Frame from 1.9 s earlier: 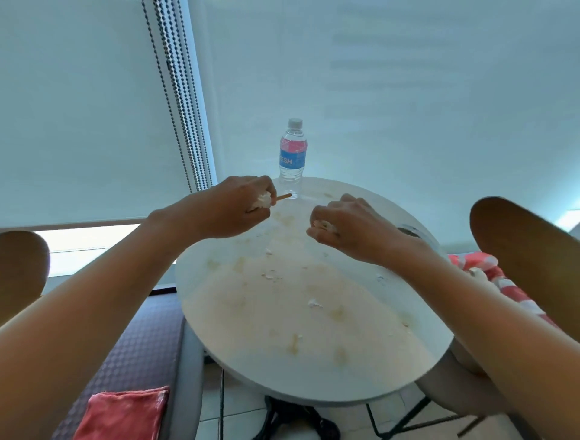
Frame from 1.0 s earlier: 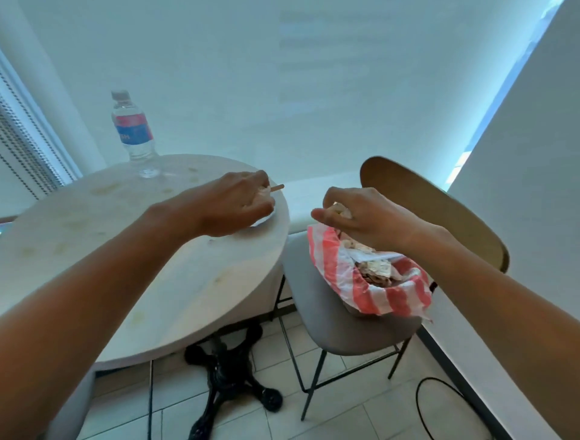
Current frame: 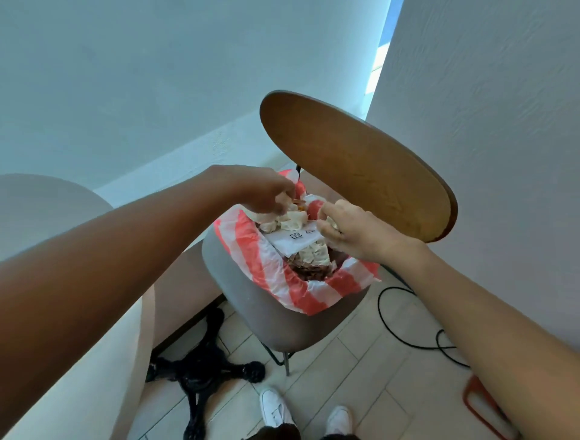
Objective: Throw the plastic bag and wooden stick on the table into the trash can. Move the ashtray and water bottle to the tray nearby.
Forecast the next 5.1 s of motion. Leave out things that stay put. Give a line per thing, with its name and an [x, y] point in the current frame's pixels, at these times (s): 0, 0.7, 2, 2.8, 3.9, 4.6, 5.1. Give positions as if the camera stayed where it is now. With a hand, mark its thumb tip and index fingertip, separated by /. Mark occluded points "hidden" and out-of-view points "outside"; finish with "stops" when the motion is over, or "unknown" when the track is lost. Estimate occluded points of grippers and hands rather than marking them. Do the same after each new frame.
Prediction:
crumpled white plastic with wooden stick: [285, 201] [272, 218] [272, 218] hidden hidden hidden hidden
crumpled white plastic wad: [330, 221] [302, 217] [362, 284] hidden hidden hidden hidden
round metal ashtray: [34, 306] [34, 306] [34, 306] [34, 306] [34, 306] [17, 312] outside
left hand: [284, 210]/[292, 198] [276, 193]/[280, 190] [319, 310]/[291, 250] outside outside outside outside
right hand: [318, 222]/[323, 224] [289, 229]/[292, 203] [350, 296]/[318, 222] outside/[139, 418] [77, 280]/[64, 255] [90, 268]/[63, 252] [11, 277]/outside

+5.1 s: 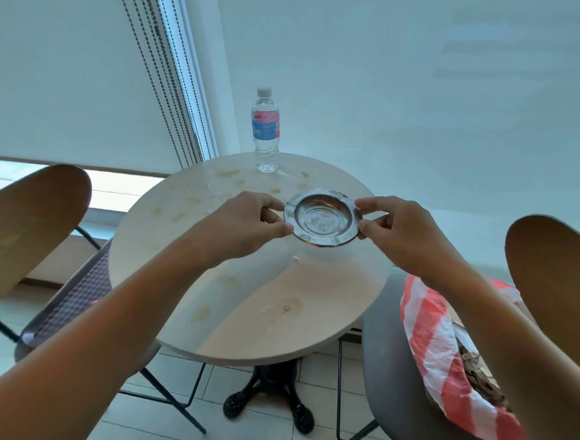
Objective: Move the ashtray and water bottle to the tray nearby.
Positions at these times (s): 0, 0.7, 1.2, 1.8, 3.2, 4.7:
round metal ashtray: [323, 218] [183, 208] [50, 214] [10, 243] [138, 269] [139, 272]
left hand: [294, 225]/[287, 207] [147, 224]/[148, 204] [7, 229]/[17, 212] outside [119, 276]/[125, 263] [52, 251]/[55, 240]
right hand: [366, 222]/[354, 205] [225, 210]/[217, 192] [92, 216]/[87, 200] [40, 244]/[42, 230] [140, 276]/[147, 266] [59, 253]/[97, 238]

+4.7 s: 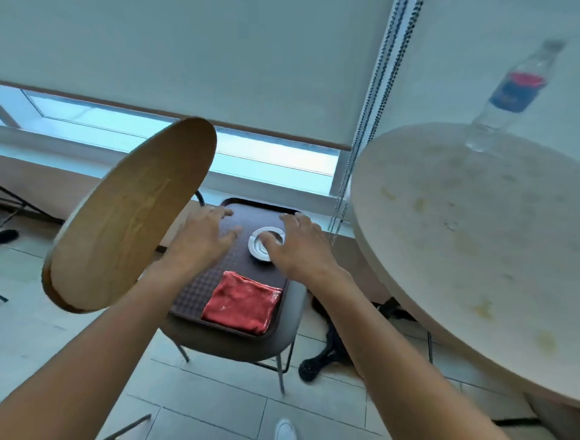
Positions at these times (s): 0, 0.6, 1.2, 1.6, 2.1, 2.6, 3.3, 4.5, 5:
water bottle with pink and blue label: [514, 95] [514, 95] [514, 95] [514, 95] [514, 95] [506, 97] [519, 82] [294, 130] [228, 182]
left hand: [240, 227]/[231, 212] [325, 188]/[314, 160] [424, 174]/[413, 146] [503, 137]/[491, 109] [544, 103]/[520, 66] [540, 99]/[500, 77] [558, 86]/[517, 64] [317, 137]/[285, 106] [240, 195]/[221, 166]
right hand: [263, 232]/[281, 215] [347, 223]/[362, 180] [467, 197]/[479, 158] [551, 152]/[574, 119] [538, 139]/[560, 115] [485, 132]/[494, 118] [496, 120]/[500, 99] [281, 178]/[295, 157] [219, 214]/[232, 195]

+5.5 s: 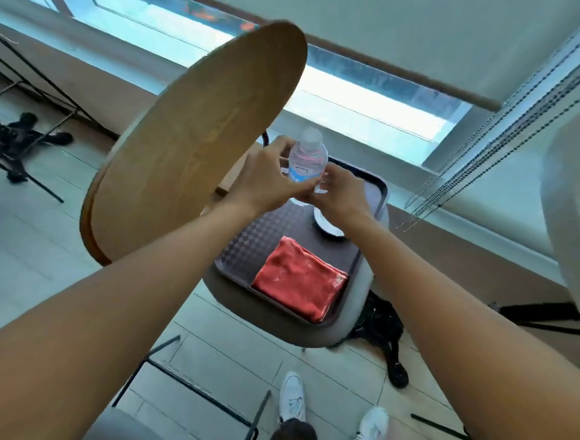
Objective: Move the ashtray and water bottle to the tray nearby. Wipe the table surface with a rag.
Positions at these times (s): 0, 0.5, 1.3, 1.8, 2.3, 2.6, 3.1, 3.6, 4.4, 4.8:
water bottle with pink and blue label: [306, 166] [296, 177] stops
red rag: [300, 279] [300, 279] [300, 279] [300, 279] [297, 275] [295, 278] [305, 276] [364, 331] hidden outside
left hand: [320, 178]/[300, 150] [307, 187]/[293, 162] [289, 204]/[276, 188] [276, 263]/[271, 252] [283, 266]/[271, 264] [297, 264]/[289, 264] [321, 259]/[319, 261] [452, 342]/[421, 333] unknown
right hand: [293, 192]/[306, 175] [287, 198]/[297, 185] [297, 218]/[309, 200] [291, 278]/[301, 254] [282, 300]/[297, 260] [278, 301]/[304, 254] [290, 303]/[319, 257] [384, 388]/[414, 321] unknown

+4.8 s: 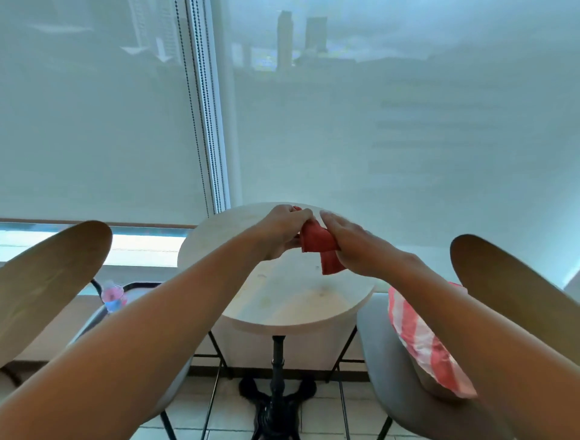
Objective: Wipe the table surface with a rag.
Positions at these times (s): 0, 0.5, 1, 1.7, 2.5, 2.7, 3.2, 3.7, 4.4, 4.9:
red rag: [320, 243] [312, 254] [301, 278] [272, 263] [273, 271] [267, 257] [245, 251] [270, 246] [308, 222] [283, 228]
left hand: [315, 218]/[313, 221] [311, 241]/[298, 243] [292, 245]/[280, 248] [238, 241]/[238, 239] [251, 234]/[257, 230] [252, 228]/[258, 223] [275, 252]/[282, 239] [303, 255]/[310, 240] [334, 227]/[341, 219] [310, 226]/[310, 216]
right hand: [337, 239]/[321, 209] [328, 274]/[311, 261] [300, 251]/[319, 256] [246, 254]/[275, 234] [257, 259]/[288, 239] [248, 241]/[276, 227] [305, 246]/[318, 233] [332, 248]/[347, 238] [342, 248]/[348, 241] [326, 236]/[331, 230]

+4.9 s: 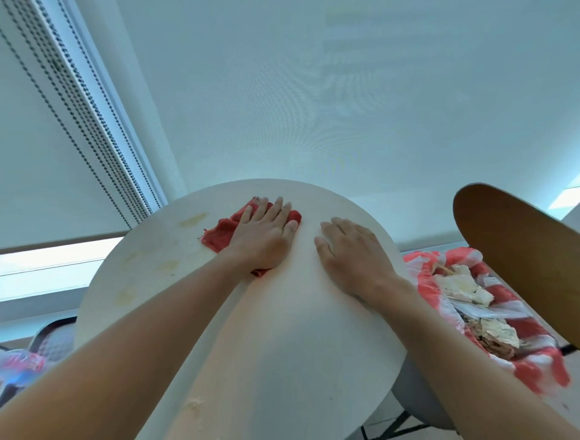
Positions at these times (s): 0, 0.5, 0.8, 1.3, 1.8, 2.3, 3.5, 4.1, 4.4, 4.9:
red rag: [251, 232] [252, 271] [269, 236] [263, 197] [208, 219] [191, 272] [156, 244] [122, 296] [125, 330] [180, 329]
left hand: [293, 222]/[288, 201] [299, 266]/[305, 233] [308, 229]/[309, 204] [295, 187]/[292, 172] [240, 201]/[229, 186] [234, 251]/[224, 225] [198, 224]/[192, 204] [166, 269]/[161, 242] [170, 296]/[162, 263] [226, 289]/[209, 260]
right hand: [320, 237]/[324, 221] [317, 218]/[315, 205] [325, 216]/[318, 204] [325, 215]/[321, 202] [325, 219]/[322, 206] [257, 242]/[257, 219] stops

